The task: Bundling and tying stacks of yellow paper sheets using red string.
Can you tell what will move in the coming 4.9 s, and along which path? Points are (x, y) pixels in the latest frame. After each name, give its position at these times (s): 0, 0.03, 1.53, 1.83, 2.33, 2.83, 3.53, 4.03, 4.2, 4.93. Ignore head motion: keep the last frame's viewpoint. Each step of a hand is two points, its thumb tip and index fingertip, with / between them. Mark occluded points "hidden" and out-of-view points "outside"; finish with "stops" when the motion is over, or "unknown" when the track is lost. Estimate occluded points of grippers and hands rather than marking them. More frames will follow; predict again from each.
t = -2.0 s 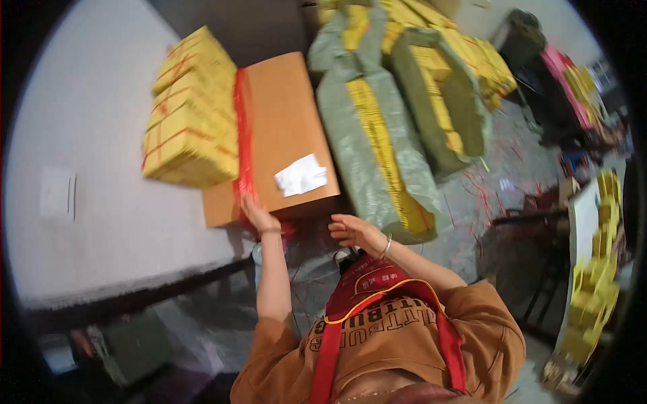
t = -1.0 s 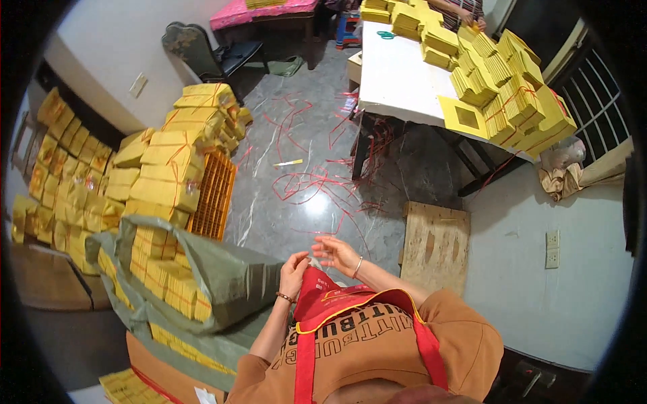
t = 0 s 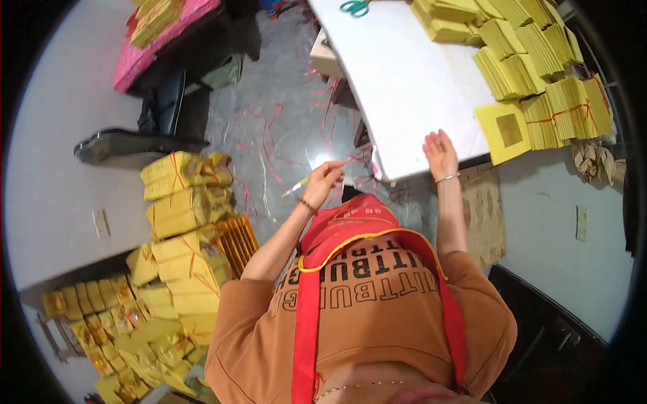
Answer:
stack of yellow paper sheets: (452, 8) (452, 8) (451, 5) (452, 3) (453, 11) (438, 62) (429, 64) (426, 56) (428, 72) (434, 42)
left hand: (338, 171)/(341, 166) (336, 167)/(339, 162) outside/(435, 6) outside/(433, 1) (414, 6)/(426, 2) (398, 71)/(413, 76) (391, 75)/(433, 53) (389, 63)/(435, 51) (394, 54)/(453, 42) (401, 50)/(430, 32)
right hand: (444, 135)/(438, 130) (442, 132)/(436, 127) (439, 20)/(451, 25) (439, 15)/(455, 27) (445, 23)/(475, 47) (406, 74)/(456, 92) (393, 94)/(438, 109) (396, 96)/(433, 102) (397, 92)/(435, 99) (408, 85)/(451, 97)

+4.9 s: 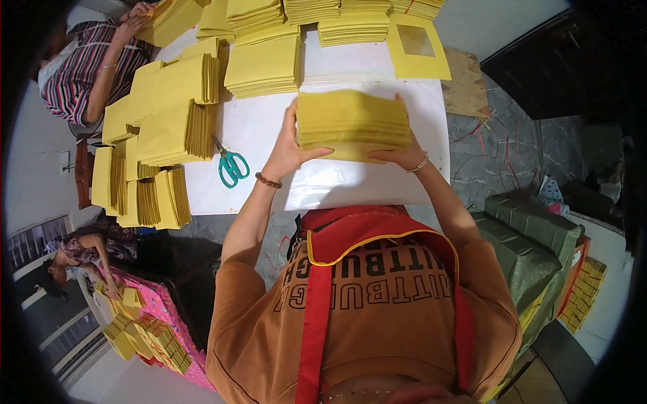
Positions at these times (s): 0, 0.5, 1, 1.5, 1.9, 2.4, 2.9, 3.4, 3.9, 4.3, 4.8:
stack of yellow paper sheets: (353, 123) (331, 123) (337, 129) (331, 137) (336, 133) stops
stack of yellow paper sheets: (173, 131) (173, 131) (173, 131) (173, 131) (174, 128) (178, 122) (225, 159) (265, 161) (286, 186) (300, 195) (288, 190)
left hand: (329, 153)/(299, 99) (313, 136)/(293, 118) (326, 135)/(308, 124) (248, 139)/(238, 138) (161, 136)/(172, 134) (165, 135)/(167, 139) (210, 187)/(207, 166) (257, 198)/(245, 165) (218, 196)/(239, 146) (286, 213)/(265, 177) (288, 197)/(280, 174)
right hand: (371, 157)/(386, 106) (356, 116)/(357, 115) (372, 113)/(370, 117) (374, 111)/(380, 114) (378, 109)/(380, 114) (376, 110)/(379, 113) (293, 189)/(300, 128) (288, 204)/(321, 131) (320, 206)/(318, 174) (325, 206)/(325, 177) (306, 214)/(273, 175)

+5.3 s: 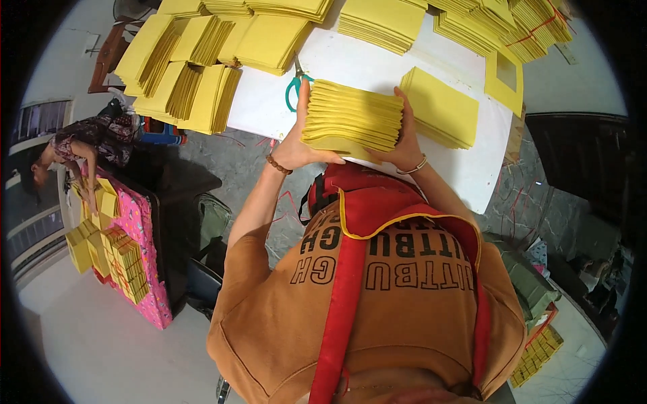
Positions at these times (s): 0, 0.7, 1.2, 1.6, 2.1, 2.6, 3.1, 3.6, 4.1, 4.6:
stack of yellow paper sheets: (442, 107) (442, 107) (442, 107) (442, 107) (442, 107) (433, 131) (425, 128) (432, 132) stops
stack of yellow paper sheets: (352, 119) (352, 126) (348, 125) (353, 124) (460, 90) (452, 95) (441, 94) (451, 101) (451, 95) (451, 95)
left hand: (342, 163)/(300, 85) (343, 153)/(337, 114) (344, 143)/(340, 114) (336, 147)/(320, 97) (441, 60)/(437, 59) (432, 66)/(434, 70) (419, 69)/(419, 69) (419, 103)/(416, 82) (411, 150)/(411, 148) (409, 151)/(408, 150)
right hand: (364, 151)/(393, 89) (363, 164)/(382, 80) (355, 148)/(348, 92) (360, 135)/(364, 85) (501, 87)/(476, 84) (495, 88)/(468, 87) (473, 91)/(476, 91) (465, 127)/(463, 113) (448, 123)/(450, 115) (448, 127)/(447, 116)

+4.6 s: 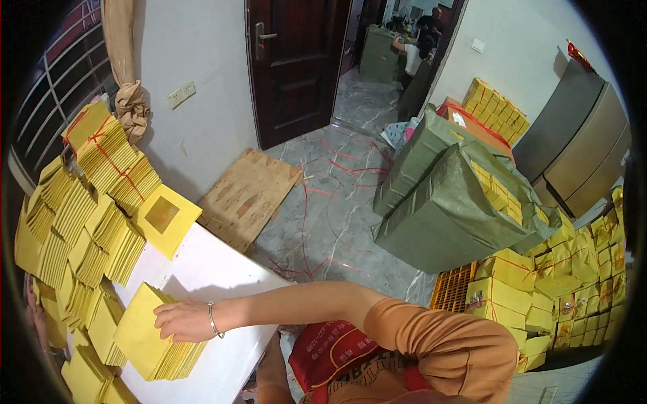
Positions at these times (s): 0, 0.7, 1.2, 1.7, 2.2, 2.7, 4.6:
red string: hidden (283, 373) outside (172, 403) (225, 304) (336, 198) (229, 314)
left hand: (259, 317)/(259, 317) (270, 384)/(278, 385) outside outside (240, 367)/(252, 362) (263, 380)/(269, 376) (220, 348)/(238, 349)
right hand: (179, 343)/(171, 339) (176, 338)/(173, 331) (153, 319)/(152, 309) (175, 361)/(164, 356) (223, 241)/(222, 249) (444, 131)/(442, 134) (226, 252)/(204, 274)

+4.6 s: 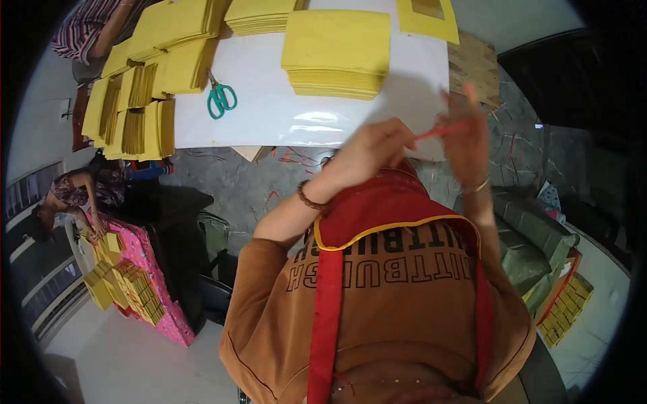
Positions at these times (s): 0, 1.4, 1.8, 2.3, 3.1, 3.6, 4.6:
stack of yellow paper sheets: (335, 89) (335, 89) (335, 89) (325, 101) (399, 133) (422, 169) (422, 169)
stack of yellow paper sheets: (337, 45) (337, 45) (337, 45) (345, 67) (366, 92) (394, 118) (402, 112)
red string: (437, 131) (334, 33) (343, 53) (347, 69) (379, 147) (355, 155) (364, 142)
left hand: (406, 136)/(409, 149) (320, 90)/(330, 89) (331, 112)/(340, 113) (315, 102)/(310, 95) (349, 118)/(344, 86) (332, 121)/(352, 97) (356, 87)/(355, 76)
right hand: (485, 113)/(451, 91) outside (348, 40)/(343, 40) (368, 48)/(362, 59) (414, 80)/(405, 90) (376, 80)/(383, 98) (380, 95)/(367, 95)

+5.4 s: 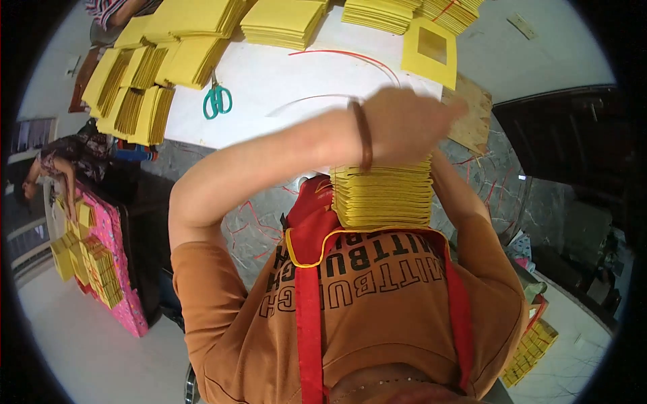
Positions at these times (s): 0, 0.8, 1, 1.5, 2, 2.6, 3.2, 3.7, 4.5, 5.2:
stack of yellow paper sheets: (382, 209) (375, 173) (356, 150) (337, 118) (341, 129) (351, 131) stops
stack of yellow paper sheets: (382, 177) (384, 123) (384, 132) (341, 90) (346, 92) (359, 98) stops
red string: (349, 55) (367, 105) (346, 155) (328, 88) (338, 93) (360, 98) (360, 109) (356, 83) (355, 81) (347, 85)
left hand: (435, 137)/(446, 111) (378, 178)/(398, 137) (354, 129)/(367, 94) (312, 80)/(307, 77) (317, 87)/(310, 78) (332, 86)/(317, 78) (351, 78)/(376, 38) (336, 64)/(340, 55) (343, 84)/(347, 64) (335, 89)/(329, 86)
right hand: (381, 108)/(364, 120) (375, 111)/(362, 118) (376, 116)/(366, 121) (399, 108)/(384, 113) (417, 106)/(406, 109) (389, 87)/(386, 78) (353, 84)/(348, 89) (350, 73)/(346, 85) (350, 80)/(341, 80) (351, 84)/(345, 84)

